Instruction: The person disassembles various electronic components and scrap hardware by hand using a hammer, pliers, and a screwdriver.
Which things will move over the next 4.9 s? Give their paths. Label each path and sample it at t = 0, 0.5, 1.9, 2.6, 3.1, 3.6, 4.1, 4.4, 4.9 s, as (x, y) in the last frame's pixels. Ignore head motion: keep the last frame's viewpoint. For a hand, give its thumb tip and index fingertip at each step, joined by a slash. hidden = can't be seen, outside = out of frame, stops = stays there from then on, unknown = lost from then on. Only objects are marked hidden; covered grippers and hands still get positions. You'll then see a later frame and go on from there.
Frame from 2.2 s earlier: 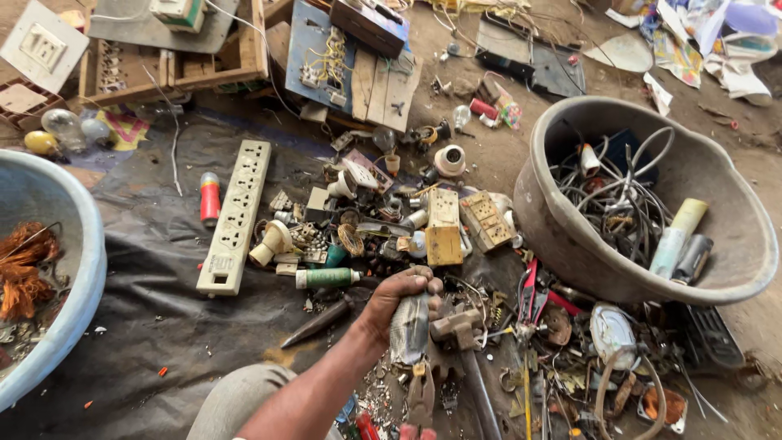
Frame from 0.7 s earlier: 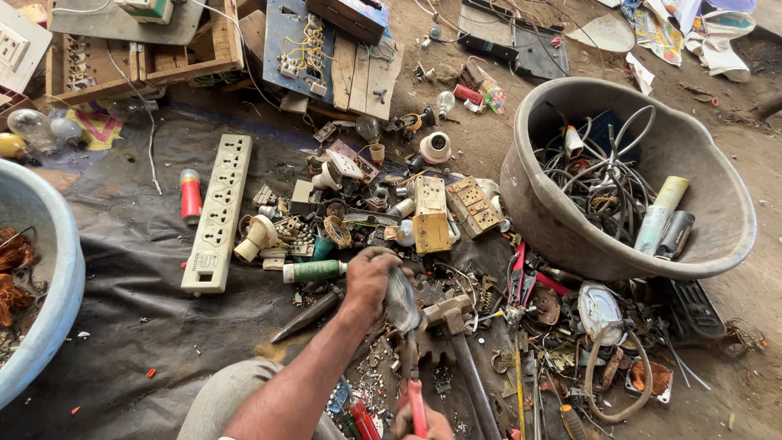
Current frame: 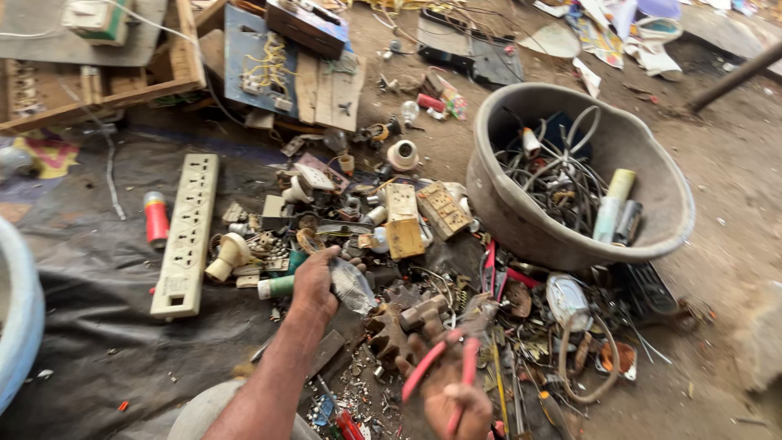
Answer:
clear grey plastic housing: (351, 286) (362, 271) (605, 165) stops
red-handled pliers: (459, 340) (380, 365) (366, 384) stops
green flashlight body: (279, 287) (279, 287) (290, 279) (372, 311) (377, 311) (381, 321) (386, 299) (385, 311) (385, 314)
metal-handled hammer: (425, 321) (425, 321) (450, 358) (442, 346) (415, 327) (427, 338) (439, 314) (532, 334) (453, 325)
left hand: (335, 246)/(341, 247) (331, 246)/(346, 245) (294, 277)/(289, 270) (369, 323)/(362, 305) (374, 329)/(362, 319) (374, 326)/(365, 317) (386, 324)/(367, 316) (370, 318)/(368, 316) (373, 321)/(370, 319)
right hand: (450, 392)/(438, 339) (381, 414)/(375, 388) (446, 387)/(459, 365) (431, 362)/(436, 369) (414, 341)/(423, 342) (426, 339)/(432, 343) (436, 341)/(438, 347) (490, 377)/(484, 358) (432, 349)/(439, 339)

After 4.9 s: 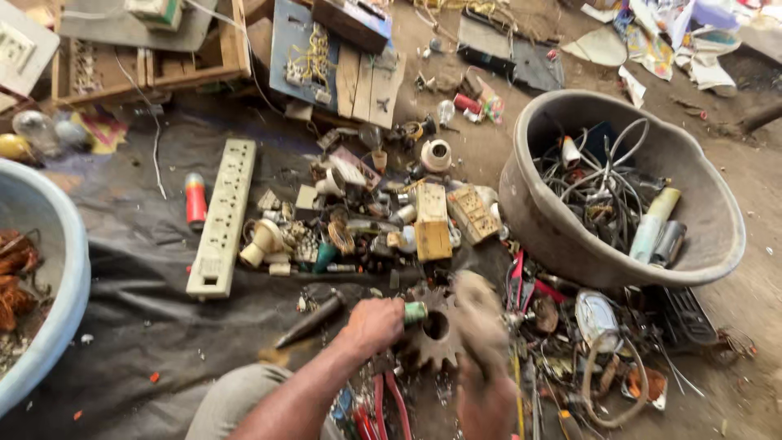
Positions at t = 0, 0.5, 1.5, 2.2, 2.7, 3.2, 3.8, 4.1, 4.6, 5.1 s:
green flashlight body: (412, 313) (416, 319) (403, 303) (400, 300) (436, 328) (662, 223) (627, 161) stops
metal-handled hammer: (481, 330) (466, 344) (446, 358) (453, 345) stops
copper coil ring: (341, 236) (341, 236) (341, 236) (341, 236) (341, 236) (341, 236) (352, 234) (351, 226) (418, 310) (482, 329)
left hand: (397, 319)/(394, 317) (398, 325)/(395, 323) (381, 305)/(388, 293) (384, 304)/(395, 286) (431, 350)/(445, 312) (314, 231)/(310, 229) (360, 242)/(338, 204) (359, 228)/(317, 201) (403, 292)/(417, 294) (374, 261)/(384, 270)
right hand: (457, 352)/(463, 343) (458, 350)/(471, 354) (431, 385)/(441, 397) (560, 330)/(558, 324) (433, 343)/(438, 332) (618, 289)/(594, 288) (442, 371)/(452, 354) (431, 372)/(440, 354) (458, 349)/(456, 324) (498, 316)/(482, 317)

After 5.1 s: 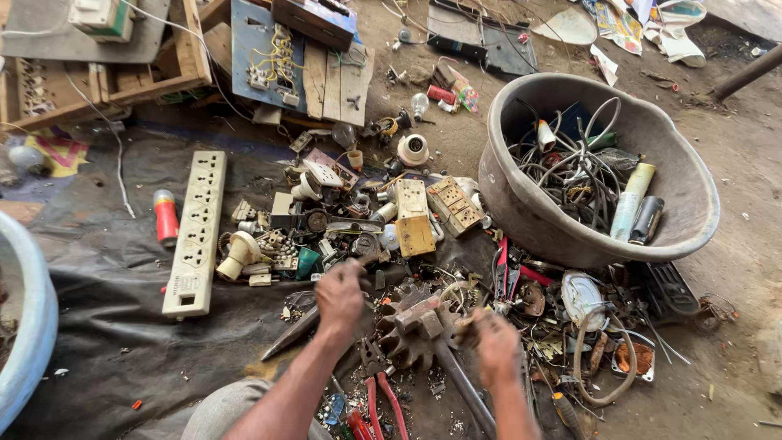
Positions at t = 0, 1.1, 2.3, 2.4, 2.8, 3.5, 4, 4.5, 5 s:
copper coil ring: (467, 328) (472, 288) (466, 291) (467, 292) (486, 271) (617, 158) stops
small metal rotary switch: hidden hidden hidden hidden (309, 230) (322, 247) (390, 363) (412, 396) (418, 424)
left hand: (351, 267)/(363, 275) (379, 263)/(367, 256) (382, 266)/(373, 256) (383, 267)/(374, 258) (328, 233)/(324, 226) (327, 254)/(329, 253) (375, 368)/(378, 342) (393, 372)/(422, 351) (391, 377)/(437, 381)
right hand: (482, 312)/(467, 315) (478, 285)/(484, 286) (463, 305)/(467, 304) (463, 306)/(467, 305) (484, 286)/(488, 279) (439, 393)/(445, 374) (405, 370)/(404, 340) (396, 415)/(413, 374) outside/(442, 406)

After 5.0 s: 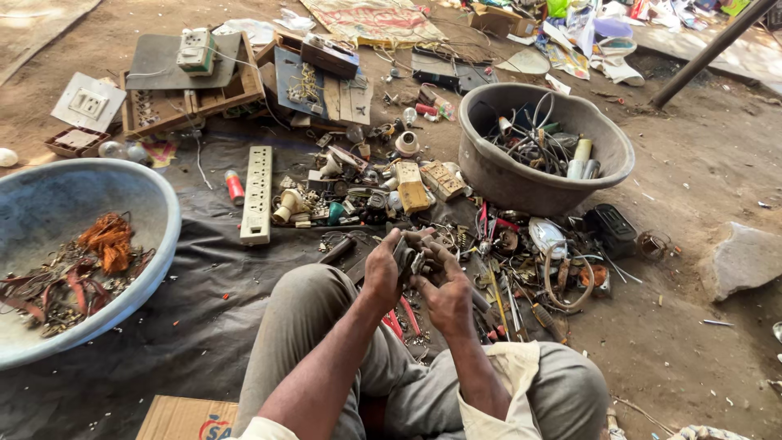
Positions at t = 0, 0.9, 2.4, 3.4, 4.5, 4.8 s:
small metal rotary switch: (411, 259) (372, 236) (384, 235) stops
red-handled screwdriver: (392, 325) (384, 330) (401, 289) stops
left hand: (393, 230)/(422, 234) (358, 202)/(372, 209) (384, 215)/(390, 223) (392, 218)/(396, 227) (387, 218)/(391, 228) (386, 219)/(390, 229)
right hand: (411, 280)/(425, 247) (385, 330)/(387, 325) (407, 257)/(395, 263) (405, 268)/(398, 270) (399, 263)/(409, 264) (402, 269)/(404, 276)

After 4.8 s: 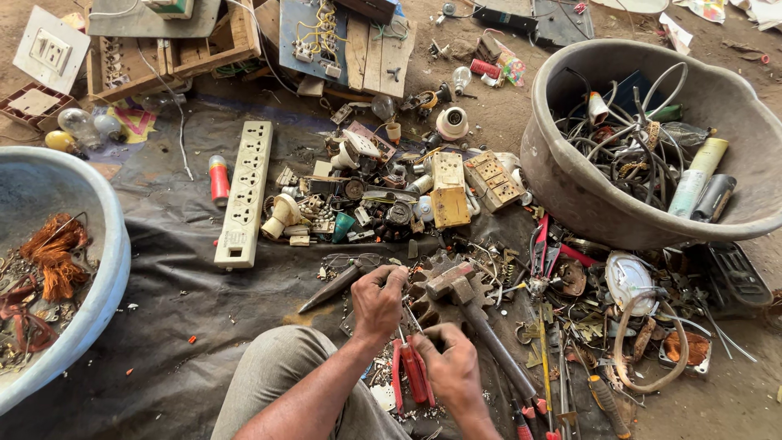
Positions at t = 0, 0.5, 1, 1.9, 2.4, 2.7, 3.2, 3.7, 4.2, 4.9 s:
left hand: (400, 268)/(405, 277) (400, 267)/(405, 275) (384, 266)/(409, 279) (383, 264)/(403, 278) (383, 265)/(403, 280) (384, 267)/(400, 281) stops
right hand: (417, 337)/(420, 342) (416, 340)/(432, 340) (425, 339)/(439, 334) (431, 335)/(441, 331) (424, 336)/(438, 327) (421, 339)/(425, 338) (427, 332)/(425, 339) (429, 332)/(430, 337) (419, 336)/(430, 336) (425, 335)/(441, 322)

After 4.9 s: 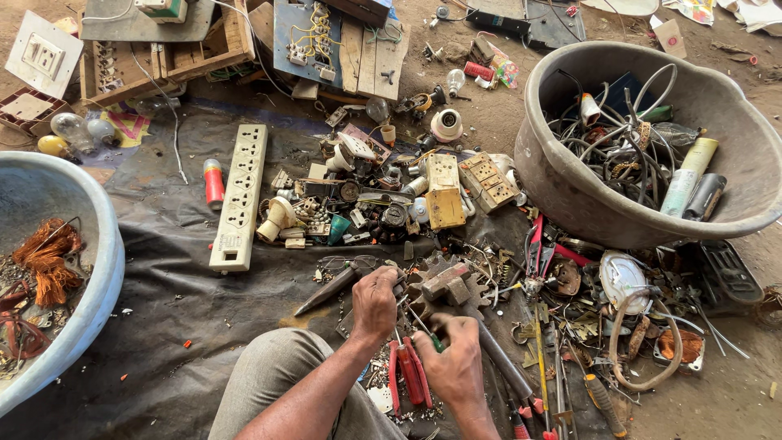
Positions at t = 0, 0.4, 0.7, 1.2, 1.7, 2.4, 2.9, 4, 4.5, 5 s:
green-handled screwdriver: (435, 340) (438, 337) (438, 337) (437, 337) (438, 339) (438, 336) (438, 338) (427, 328) (420, 335) (405, 338)
right hand: (423, 335)/(438, 322) (423, 338)/(440, 321) (426, 336)/(440, 332) (422, 338)/(440, 329) (423, 338)/(442, 320) (426, 334)/(436, 328) (427, 338)/(441, 327) (415, 326)/(415, 314) (423, 352)/(418, 331) (414, 344)/(395, 343)

